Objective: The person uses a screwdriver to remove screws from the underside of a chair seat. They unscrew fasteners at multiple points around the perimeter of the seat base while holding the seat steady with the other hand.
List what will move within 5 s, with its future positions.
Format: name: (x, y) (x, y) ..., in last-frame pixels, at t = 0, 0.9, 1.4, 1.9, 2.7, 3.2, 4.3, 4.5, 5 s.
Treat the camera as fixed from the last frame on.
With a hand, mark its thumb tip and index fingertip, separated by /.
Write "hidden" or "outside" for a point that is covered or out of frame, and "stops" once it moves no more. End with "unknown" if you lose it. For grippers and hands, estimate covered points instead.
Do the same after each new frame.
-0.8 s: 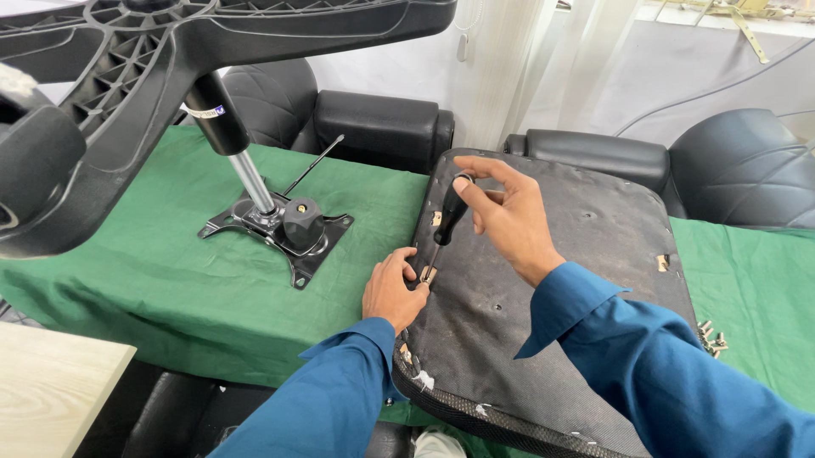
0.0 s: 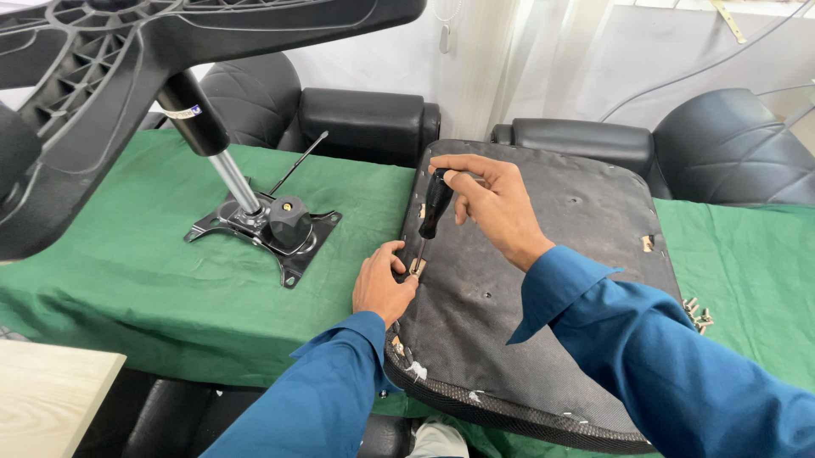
right hand: (447, 174)/(432, 165) (434, 182)/(429, 165) (452, 174)/(450, 168) (454, 176)/(439, 170) (446, 173)/(446, 166) (460, 173)/(452, 167) (448, 178)/(435, 164) (443, 184)/(439, 168) (460, 180)/(440, 169)

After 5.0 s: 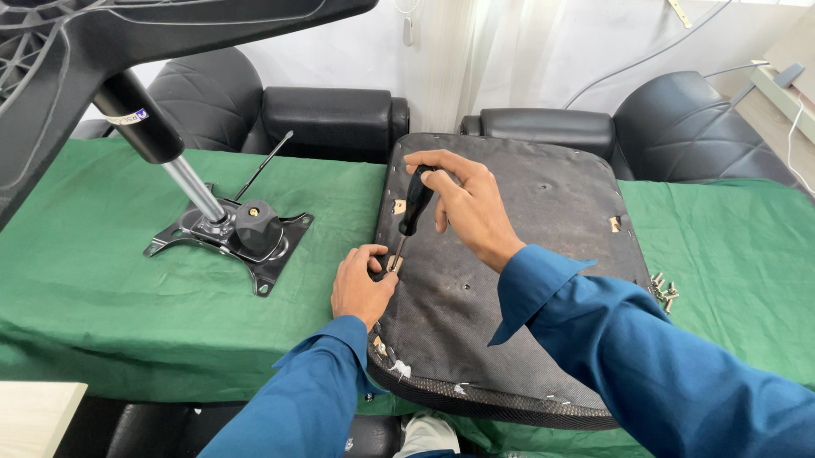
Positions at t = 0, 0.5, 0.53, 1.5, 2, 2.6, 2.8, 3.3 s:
right hand: (428, 174)/(407, 164) (411, 184)/(403, 159) (412, 183)/(401, 161) (406, 180)/(402, 163) (418, 173)/(411, 163) (418, 170)/(407, 162) (410, 178)/(406, 161) (421, 186)/(421, 156)

